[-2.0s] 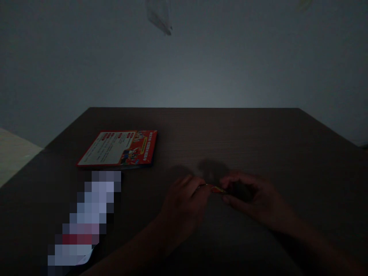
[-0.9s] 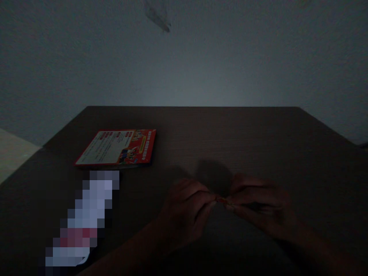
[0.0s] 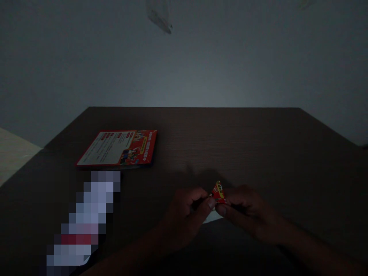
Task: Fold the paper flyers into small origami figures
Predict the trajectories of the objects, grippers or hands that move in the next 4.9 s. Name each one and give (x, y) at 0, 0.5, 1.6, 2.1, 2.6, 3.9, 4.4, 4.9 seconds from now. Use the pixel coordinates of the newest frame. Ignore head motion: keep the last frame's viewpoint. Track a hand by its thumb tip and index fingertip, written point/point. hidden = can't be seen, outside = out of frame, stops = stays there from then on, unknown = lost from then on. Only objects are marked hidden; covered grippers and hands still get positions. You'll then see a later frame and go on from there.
folded red and white paper flyer: (216, 202) (215, 197) (220, 192) (213, 215) (212, 221) (213, 198) (214, 202) (213, 203)
left hand: (214, 200)/(211, 215) (214, 194)/(210, 208) (212, 199)/(202, 223) (213, 198)/(210, 211) (212, 194)/(215, 205) (208, 191)/(214, 203) (219, 204)/(218, 204) (217, 201)/(215, 205)
right hand: (219, 211)/(227, 223) (222, 208)/(235, 225) (228, 202)/(241, 221) (223, 220)/(240, 235) (221, 223)/(241, 235) (220, 200)/(210, 215) (219, 204)/(218, 221) (220, 203)/(220, 215)

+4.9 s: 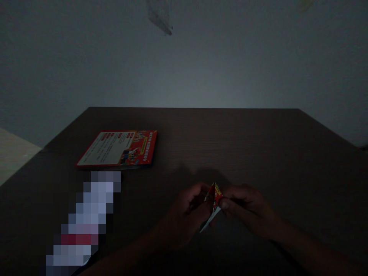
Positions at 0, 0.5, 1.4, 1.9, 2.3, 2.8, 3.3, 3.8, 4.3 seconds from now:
folded red and white paper flyer: (213, 204) (218, 206) (216, 213) (212, 217) (211, 217) (211, 214) (210, 200) (207, 201) (209, 192)
left hand: (218, 202)/(215, 206) (213, 205)/(210, 201) (213, 211)/(210, 200) (214, 214)/(211, 207) (216, 215)/(213, 208) (219, 212)/(215, 207) (211, 198)/(213, 196) (206, 193)/(208, 192) (208, 201)/(206, 190)
right hand: (221, 204)/(220, 216) (224, 204)/(214, 197) (225, 218)/(214, 199) (223, 224)/(216, 202) (221, 225)/(217, 205) (220, 218)/(221, 207) (220, 199)/(223, 200) (217, 202)/(212, 203) (220, 194)/(217, 196)

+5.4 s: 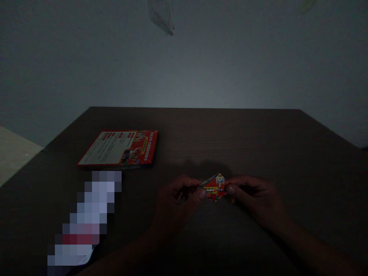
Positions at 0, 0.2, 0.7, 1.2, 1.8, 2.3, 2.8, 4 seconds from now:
folded red and white paper flyer: (214, 187) (214, 189) (216, 190) (221, 194) (218, 197) (214, 195) (212, 194) (217, 204)
left hand: (203, 192)/(202, 189) (203, 191)/(204, 192) (204, 189)/(204, 194) (208, 193)/(209, 200) (213, 197)/(211, 203) (209, 194)/(204, 199) (207, 193)/(203, 195) (215, 202)/(215, 210)
right hand: (226, 189)/(224, 188) (227, 190)/(225, 188) (225, 196)/(223, 189) (219, 197)/(220, 204) (221, 197)/(219, 201) (226, 194)/(219, 191) (226, 204)/(221, 193) (222, 204)/(216, 201)

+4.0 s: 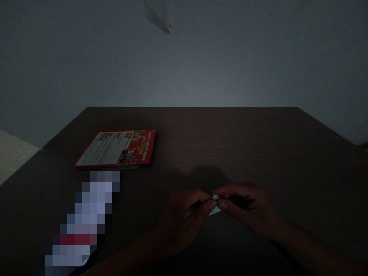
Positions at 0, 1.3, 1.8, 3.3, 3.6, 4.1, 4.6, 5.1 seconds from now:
folded red and white paper flyer: (214, 205) (214, 205) (216, 199) (219, 203) (214, 195) (212, 196) (214, 201) (210, 195)
left hand: (212, 203)/(212, 211) (211, 198)/(211, 211) (212, 195)/(207, 214) (218, 204)/(218, 225) (211, 199)/(209, 219) (201, 194)/(206, 213) (207, 201)/(202, 213) (201, 193)/(204, 208)
right hand: (219, 204)/(213, 202) (218, 200)/(217, 211) (220, 196)/(213, 202) (220, 194)/(214, 204) (223, 196)/(211, 192) (221, 195)/(212, 189) (224, 197)/(216, 190) (221, 199)/(217, 197)

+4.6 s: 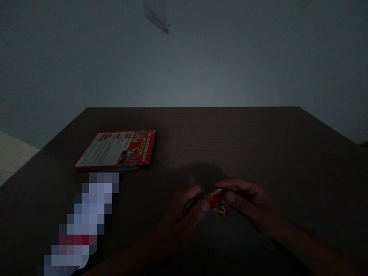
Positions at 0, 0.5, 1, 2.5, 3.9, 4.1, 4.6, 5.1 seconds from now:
folded red and white paper flyer: (216, 201) (211, 196) (213, 194) (221, 196) (215, 190) (214, 194) (220, 207) (222, 205)
left hand: (208, 201)/(204, 214) (202, 193)/(205, 209) (205, 192)/(201, 204) (209, 205)/(213, 196) (209, 202)/(202, 200) (211, 201)/(212, 192) (217, 206)/(217, 213) (218, 202)/(210, 224)
right hand: (226, 197)/(217, 190) (222, 199)/(218, 197) (225, 198)/(222, 201) (226, 205)/(229, 191) (225, 197)/(233, 196) (222, 199)/(230, 198) (221, 205)/(214, 207) (222, 199)/(213, 199)

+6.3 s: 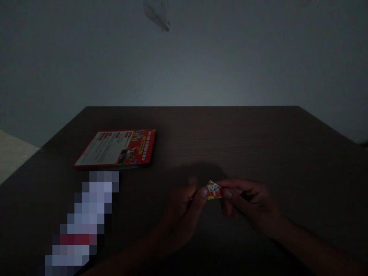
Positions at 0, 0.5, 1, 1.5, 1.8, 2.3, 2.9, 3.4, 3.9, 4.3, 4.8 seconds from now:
folded red and white paper flyer: (213, 191) (217, 201) (214, 195) (214, 199) (214, 200) (211, 206) (211, 204) (211, 199) (212, 192) (211, 186) (210, 179)
left hand: (207, 191)/(202, 212) (210, 200)/(206, 216) (207, 199)/(208, 217) (210, 198)/(212, 200) (212, 199)/(214, 198) (210, 196)/(213, 198) (202, 190)/(205, 195) (195, 185)/(197, 190) (190, 183)/(192, 186) (185, 182)/(187, 185) (180, 177)/(182, 179)
right hand: (225, 194)/(211, 186) (225, 194)/(216, 188) (221, 196)/(220, 177) (219, 199)/(214, 189) (219, 201)/(213, 199) (221, 200)/(214, 200) (223, 195)/(217, 194) (227, 190)/(223, 188) (234, 182)/(231, 180) (236, 175)/(235, 177) (237, 171)/(237, 173)

